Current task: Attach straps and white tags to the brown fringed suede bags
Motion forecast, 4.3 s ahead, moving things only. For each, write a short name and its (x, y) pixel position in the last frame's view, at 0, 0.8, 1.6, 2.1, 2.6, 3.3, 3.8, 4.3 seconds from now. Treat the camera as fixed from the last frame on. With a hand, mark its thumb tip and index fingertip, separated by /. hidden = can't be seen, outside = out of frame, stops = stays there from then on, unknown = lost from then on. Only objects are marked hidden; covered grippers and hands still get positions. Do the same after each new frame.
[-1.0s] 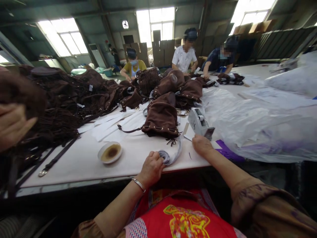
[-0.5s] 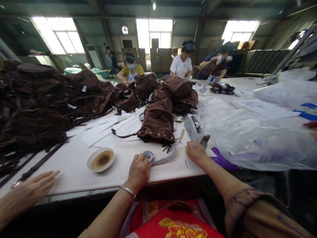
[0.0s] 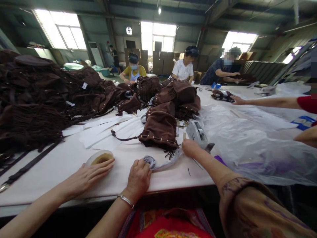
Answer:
coiled strap in white wrapping: (149, 161) (149, 162) (148, 163) (148, 162) (150, 162) (154, 166) (157, 167) (158, 170)
small white paper strip: (184, 136) hidden hidden (189, 137) (196, 151) (180, 161) (172, 165) (165, 168)
left hand: (150, 170)/(150, 171) (150, 170)/(149, 171) (149, 170)/(149, 172) (150, 170)/(149, 171) (151, 169)/(150, 170) (154, 176)/(152, 177) (157, 179)/(156, 177) (159, 178)/(159, 179)
right hand: (183, 146)/(184, 147) (180, 144)/(182, 143) (180, 138)/(182, 136) (189, 142)/(186, 139) (193, 155)/(195, 157) (179, 162)/(175, 161) (163, 179)/(164, 177) (166, 172)/(164, 168)

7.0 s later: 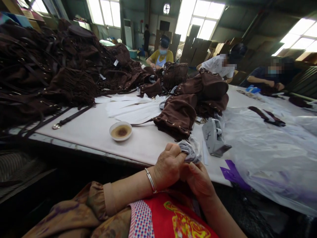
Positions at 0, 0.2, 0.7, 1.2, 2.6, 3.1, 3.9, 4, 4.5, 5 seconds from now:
coiled strap in white wrapping: (187, 150) (189, 152) (189, 154) (187, 155) (164, 144) (162, 144) (166, 142) (169, 142) (175, 152) (174, 156)
small white paper strip: hidden hidden (181, 175) (184, 170) (170, 154) (167, 154) (163, 153) (165, 139) (169, 145) (173, 154)
left hand: (187, 162)/(185, 162) (187, 164)/(186, 165) (188, 166)/(184, 166) (182, 161)/(186, 154) (162, 150)/(164, 147) (164, 152)/(165, 146) (163, 145)/(164, 147) (166, 144)/(166, 149) (178, 149)/(174, 156) (175, 158)/(176, 162)
right hand: (190, 165)/(187, 157) (188, 162)/(187, 155) (188, 158)/(186, 156) (191, 154)/(186, 153) (170, 160)/(170, 157) (163, 145)/(162, 148) (165, 160)/(163, 150) (168, 155)/(164, 146) (180, 159)/(172, 155) (176, 157)/(177, 162)

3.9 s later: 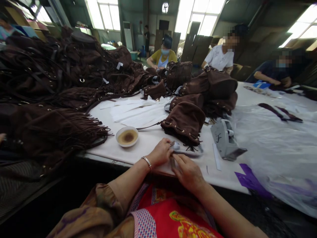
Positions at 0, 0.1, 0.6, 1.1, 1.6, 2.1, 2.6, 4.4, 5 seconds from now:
coiled strap in white wrapping: (175, 147) (179, 147) (187, 159) (186, 163) (186, 175) (190, 175) (189, 176) (192, 165) (194, 164)
small white paper strip: (173, 159) (175, 144) (181, 152) (185, 161) (190, 174) (189, 176) (188, 175) (192, 169) (193, 168)
left hand: (173, 150)/(174, 152) (176, 149)/(176, 154) (191, 157)/(186, 162) (188, 165)/(188, 169) (194, 187)/(193, 180) (190, 180)/(190, 183) (193, 182)/(190, 185) (193, 171)/(194, 173) (194, 169)/(195, 172)
right hand: (175, 166)/(173, 155) (179, 162)/(175, 152) (193, 167)/(185, 162) (188, 164)/(190, 169) (190, 173)/(194, 180) (191, 169)/(190, 173) (191, 173)/(192, 178) (240, 141)/(243, 143) (242, 155)/(242, 158)

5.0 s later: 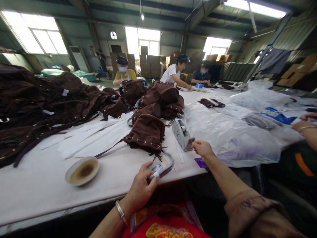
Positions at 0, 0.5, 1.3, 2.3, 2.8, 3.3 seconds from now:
coiled strap in white wrapping: (156, 171) (151, 165) (153, 166) (157, 167) (143, 167) (154, 146)
small white paper strip: (156, 175) (153, 170) (151, 175) (157, 173) (146, 165) hidden
brown strap with metal buckle: (109, 148) (109, 148) (109, 148) (109, 148) (119, 141) (123, 130)
left hand: (156, 176)/(158, 178) (154, 176)/(155, 172) (152, 178)/(156, 172) (155, 179)/(159, 175) (118, 150)/(119, 145) (115, 131)/(118, 129)
right hand: (193, 145)/(194, 147) (159, 172)/(161, 177) (152, 173)/(157, 177) (168, 174)/(166, 173) (155, 173)/(147, 167) (162, 143)/(158, 141)

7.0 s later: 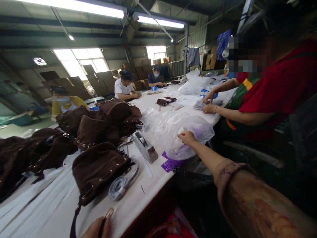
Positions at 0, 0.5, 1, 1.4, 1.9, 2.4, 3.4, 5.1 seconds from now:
brown strap with metal buckle: hidden hidden hidden (106, 221) (89, 229) (89, 232) (110, 224) hidden
translucent white strap sleeve: hidden hidden (199, 133) (127, 214) (116, 217) (136, 182) (128, 199) hidden

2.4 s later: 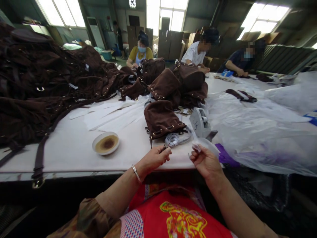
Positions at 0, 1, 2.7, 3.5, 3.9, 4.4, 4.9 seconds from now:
brown strap with metal buckle: (163, 149) (176, 155) hidden (159, 160) (156, 164) (159, 161) (162, 162)
translucent white strap sleeve: (203, 145) (196, 152) hidden (159, 158) (155, 161) (158, 159) (162, 161)
left hand: (173, 151)/(172, 156) (177, 156)/(179, 164) (148, 143)/(149, 138) (153, 138)/(154, 140) (159, 149)/(158, 151) (155, 137)/(155, 139) (150, 136)/(150, 135)
right hand: (195, 148)/(196, 149) (182, 150)/(182, 151) unknown

